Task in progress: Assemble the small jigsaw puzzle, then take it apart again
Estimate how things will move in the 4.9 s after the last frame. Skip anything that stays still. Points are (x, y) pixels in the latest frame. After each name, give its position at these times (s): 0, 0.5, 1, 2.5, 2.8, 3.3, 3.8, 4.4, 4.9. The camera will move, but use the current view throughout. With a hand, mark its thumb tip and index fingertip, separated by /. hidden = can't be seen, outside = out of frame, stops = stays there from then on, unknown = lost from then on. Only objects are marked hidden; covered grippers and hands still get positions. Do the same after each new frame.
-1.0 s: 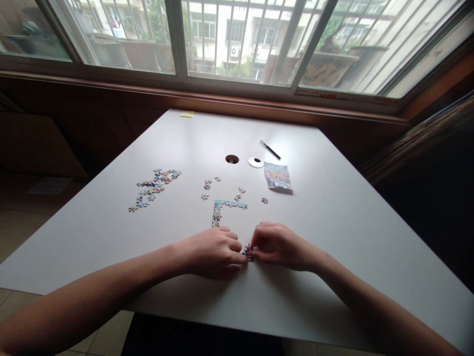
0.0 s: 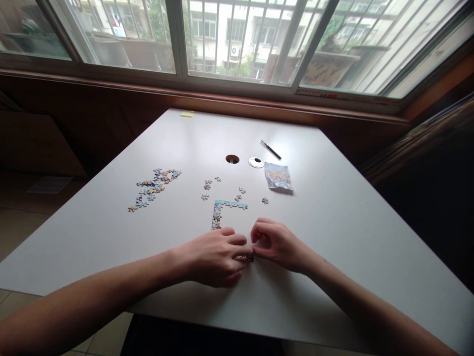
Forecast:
pinkish jigsaw piece: (242, 190) (242, 190) (242, 190) (243, 191) (243, 191) (249, 233) (249, 242) stops
left hand: (242, 274)/(241, 266) (244, 274)/(245, 269) (206, 190)/(211, 187) (238, 190)/(242, 194) (241, 191)/(243, 194) (246, 232)/(252, 234) (248, 281)/(252, 267) (246, 287)/(251, 266) (248, 291)/(253, 269)
right hand: (252, 248)/(256, 246) (267, 204)/(267, 198) (268, 205)/(265, 200) (268, 205)/(265, 200) (269, 207)/(266, 203) (253, 232)/(256, 235) (253, 238)/(256, 243) (252, 241)/(258, 239) (268, 206)/(269, 202)

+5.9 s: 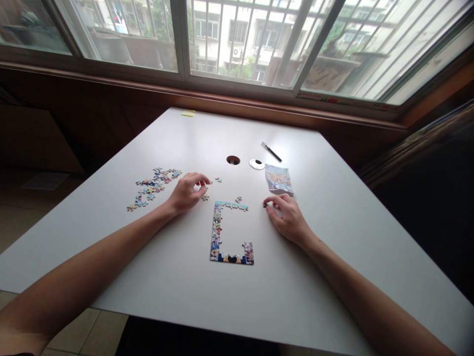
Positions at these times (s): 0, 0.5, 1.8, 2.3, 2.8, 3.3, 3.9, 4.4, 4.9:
reddish jigsaw piece: (265, 205) (265, 205) (266, 207) (264, 214) (248, 237) stops
left hand: (204, 187)/(210, 186) (199, 185)/(206, 184) (199, 186)/(207, 186) (244, 273)/(253, 263) (241, 272)/(250, 261) (241, 276)/(249, 260) (241, 275)/(248, 261) (244, 272)/(249, 259) (243, 256)/(244, 257)
right hand: (269, 207)/(264, 204) (272, 206)/(266, 201) (269, 207)/(267, 206) (267, 214)/(269, 215) (252, 238)/(248, 237) (251, 239)/(245, 235) (251, 236)/(249, 241) (259, 245)/(255, 250) (259, 241)/(249, 241)

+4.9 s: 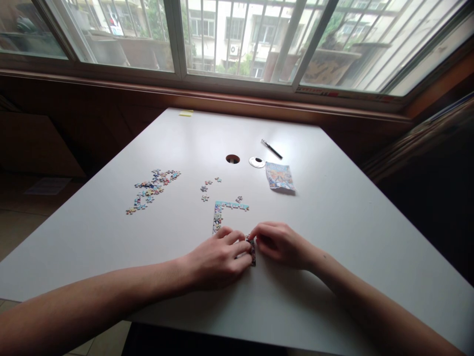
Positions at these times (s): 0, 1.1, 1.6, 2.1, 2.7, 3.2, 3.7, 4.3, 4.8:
left hand: (244, 258)/(246, 259) (199, 187)/(202, 187) stops
right hand: (261, 242)/(251, 242) (271, 219)/(265, 220) stops

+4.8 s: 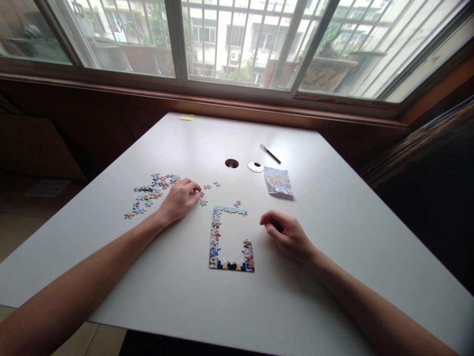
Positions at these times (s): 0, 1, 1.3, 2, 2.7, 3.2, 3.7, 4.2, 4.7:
multicoloured jigsaw piece: (207, 187) (207, 187) (207, 187) (207, 187) (207, 187) (207, 187) (207, 187) (206, 184) (247, 236)
left hand: (201, 193)/(202, 193) (201, 194)/(202, 194) (201, 194)/(203, 195) (201, 194)/(203, 195) (222, 200)/(227, 206) (237, 201)/(237, 207) (201, 183)/(203, 183) (206, 186)/(208, 185) (245, 238)/(248, 236)
right hand: (269, 226)/(263, 227) (268, 226)/(263, 227) (268, 226)/(263, 227) (268, 226)/(263, 227) (268, 226)/(262, 227) (269, 226)/(263, 227) (269, 226)/(263, 227) (268, 226)/(262, 227) (265, 238)/(258, 237)

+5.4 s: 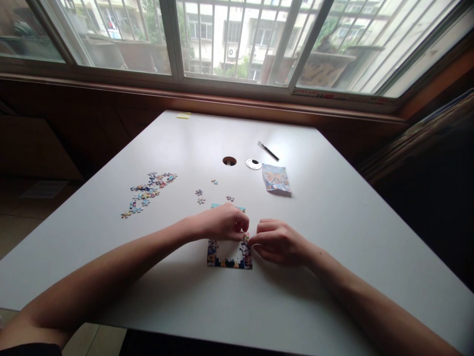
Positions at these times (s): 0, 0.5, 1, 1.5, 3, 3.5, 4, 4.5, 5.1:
blue-grey jigsaw piece: (199, 192) (199, 192) (199, 192) (199, 192) (234, 208) (245, 229) stops
left hand: (241, 235)/(244, 238) (244, 237)/(246, 243) (228, 195)/(232, 199) (197, 187)/(198, 190) (228, 209)/(234, 212) (243, 230)/(243, 236) (243, 232)/(238, 239) (238, 234)/(232, 243) (240, 238)/(240, 243)
right hand: (258, 247)/(250, 249) (256, 246)/(253, 251) (258, 250)/(249, 248) (258, 235)/(253, 236) (257, 240)/(247, 240) stops

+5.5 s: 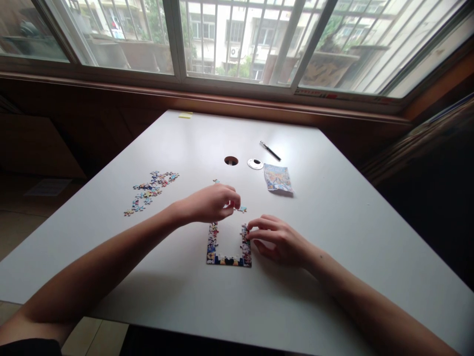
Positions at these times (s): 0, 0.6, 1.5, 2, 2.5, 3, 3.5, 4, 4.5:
light blue jigsaw piece: (232, 198) (232, 198) (232, 198) (232, 198) (231, 198) (240, 212) (242, 222) stops
left hand: (233, 208)/(238, 213) (210, 187)/(214, 192) (220, 209)/(224, 205) (209, 179)/(212, 183) (230, 197)/(232, 197) (242, 215)/(240, 213) (243, 224)/(238, 224) (241, 223)/(243, 227) (232, 197)/(241, 206)

